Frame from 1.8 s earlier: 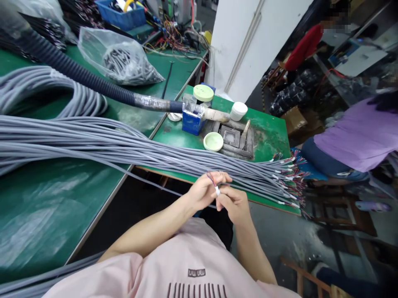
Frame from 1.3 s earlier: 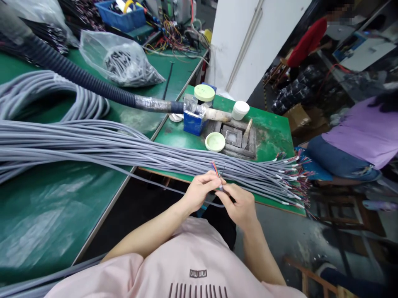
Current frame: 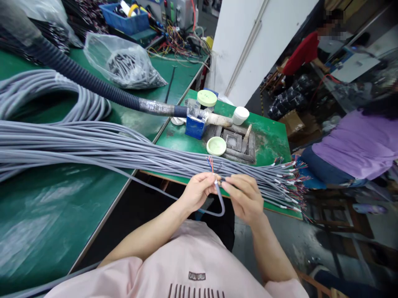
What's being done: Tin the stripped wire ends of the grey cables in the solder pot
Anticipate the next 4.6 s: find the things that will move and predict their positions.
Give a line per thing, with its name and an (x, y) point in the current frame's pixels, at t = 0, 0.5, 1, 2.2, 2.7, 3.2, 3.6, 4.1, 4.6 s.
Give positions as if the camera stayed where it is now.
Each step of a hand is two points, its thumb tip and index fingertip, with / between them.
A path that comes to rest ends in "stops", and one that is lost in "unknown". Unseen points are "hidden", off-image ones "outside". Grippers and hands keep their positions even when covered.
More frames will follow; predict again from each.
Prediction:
grey cable with stripped wire ends: (155, 189) (154, 200) (167, 190) (182, 187) (182, 186) (184, 191) (159, 188) stops
left hand: (217, 176)/(219, 179) (241, 276)/(257, 264) (231, 212)/(238, 198) (229, 210)/(238, 199) unknown
right hand: (230, 192)/(221, 187) (266, 157)/(264, 147) (227, 142)/(224, 140) (248, 127)/(245, 127) (244, 130)/(241, 130) (250, 140)/(246, 136) (234, 211)/(226, 208) (229, 210)/(227, 208) (229, 211)/(227, 209)

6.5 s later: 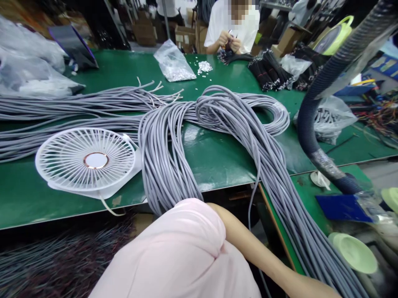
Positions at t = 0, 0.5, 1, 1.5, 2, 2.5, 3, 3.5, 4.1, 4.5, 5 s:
grey cable with stripped wire ends: hidden hidden hidden (287, 219) (296, 234) (289, 222) (304, 234) (299, 228) (299, 227) (296, 224) (303, 232)

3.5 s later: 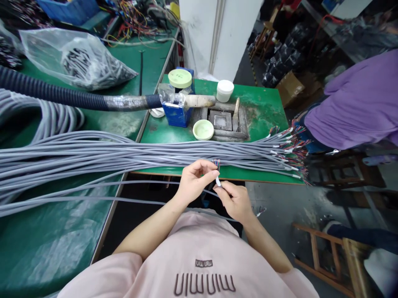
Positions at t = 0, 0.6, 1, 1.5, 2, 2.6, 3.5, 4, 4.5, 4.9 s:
grey cable with stripped wire ends: (149, 182) (151, 180) (151, 180) (153, 182) (178, 183) (179, 177) (150, 189) (151, 188) (157, 188) (157, 188)
left hand: (219, 172)/(216, 169) (219, 171)/(214, 171) (219, 170)/(216, 167) (221, 180)/(226, 178) (229, 186)/(231, 185) (223, 177)/(218, 177) (207, 169)/(211, 167) stops
right hand: (217, 188)/(216, 195) (216, 185)/(214, 190) (217, 185)/(215, 191) (228, 177)/(223, 191) (233, 179)/(224, 181) (228, 175)/(224, 181) (201, 126)/(204, 129) (201, 128)/(203, 130) (229, 115)/(232, 121) (227, 116)/(229, 120)

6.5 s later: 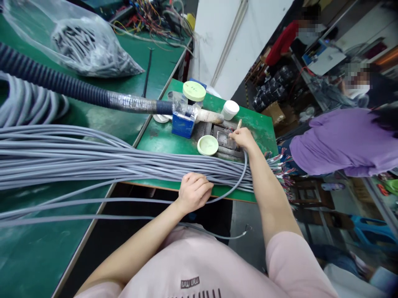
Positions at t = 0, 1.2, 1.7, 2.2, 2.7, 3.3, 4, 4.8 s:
grey cable with stripped wire ends: (146, 200) (181, 213) (189, 211) (175, 207) (162, 204) (154, 203) (151, 208) (152, 208)
left hand: (209, 187)/(214, 187) (230, 192)/(225, 188) (229, 196)/(233, 196) unknown
right hand: (230, 135)/(231, 140) (232, 187)/(235, 198) (238, 197)/(230, 181) (242, 198)/(236, 192) (233, 192)/(233, 199) (237, 193)/(235, 198) (248, 183)/(242, 190) (243, 198)/(239, 198)

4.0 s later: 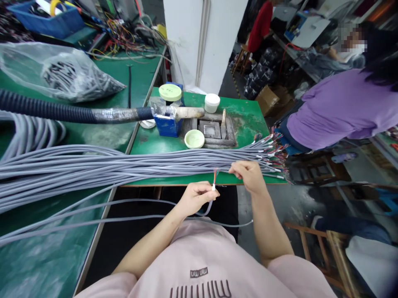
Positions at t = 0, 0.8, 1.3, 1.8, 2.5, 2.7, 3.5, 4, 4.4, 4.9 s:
grey cable with stripped wire ends: (143, 199) (143, 199) (140, 198) (146, 194) (139, 201) (134, 201) (147, 191) (149, 192) (150, 191) (157, 195)
left hand: (218, 194)/(218, 198) (210, 183)/(214, 189) (212, 184)/(214, 188) (217, 187)/(217, 190) (205, 174)/(209, 182) (200, 171)/(206, 173) (216, 190)/(221, 181) stops
right hand: (231, 163)/(229, 171) (228, 177)/(224, 177) (223, 180)/(217, 177) (215, 173)/(218, 172) (224, 175)/(215, 174) (212, 187)/(201, 189) (206, 122)/(203, 121) (195, 133)/(194, 132) (201, 125)/(200, 124) (218, 113)/(217, 114)

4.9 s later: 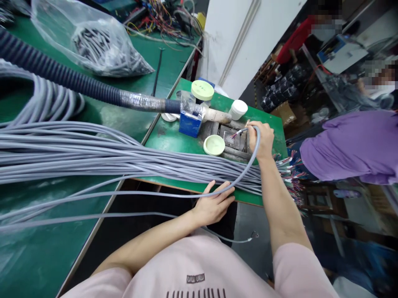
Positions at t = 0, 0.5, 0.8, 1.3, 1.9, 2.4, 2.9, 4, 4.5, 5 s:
grey cable with stripped wire ends: (165, 195) (164, 197) (166, 193) (153, 200) (150, 204) (152, 201) (156, 204) stops
left hand: (227, 207)/(235, 198) (227, 206)/(235, 199) (228, 210)/(236, 203) (232, 194)/(236, 199) (236, 205)/(236, 210) (237, 206)/(241, 222) (234, 190)/(236, 185) (244, 208)/(243, 205) (237, 202)/(230, 199) (235, 198)/(225, 192)
right hand: (249, 126)/(246, 126) (243, 125)/(241, 126) (254, 129)/(250, 128) (243, 213)/(235, 210) (235, 227)/(226, 226) (241, 228)/(231, 229) (236, 241)/(230, 230) (242, 226)/(232, 225) (239, 220)/(232, 219) (230, 218)/(219, 223)

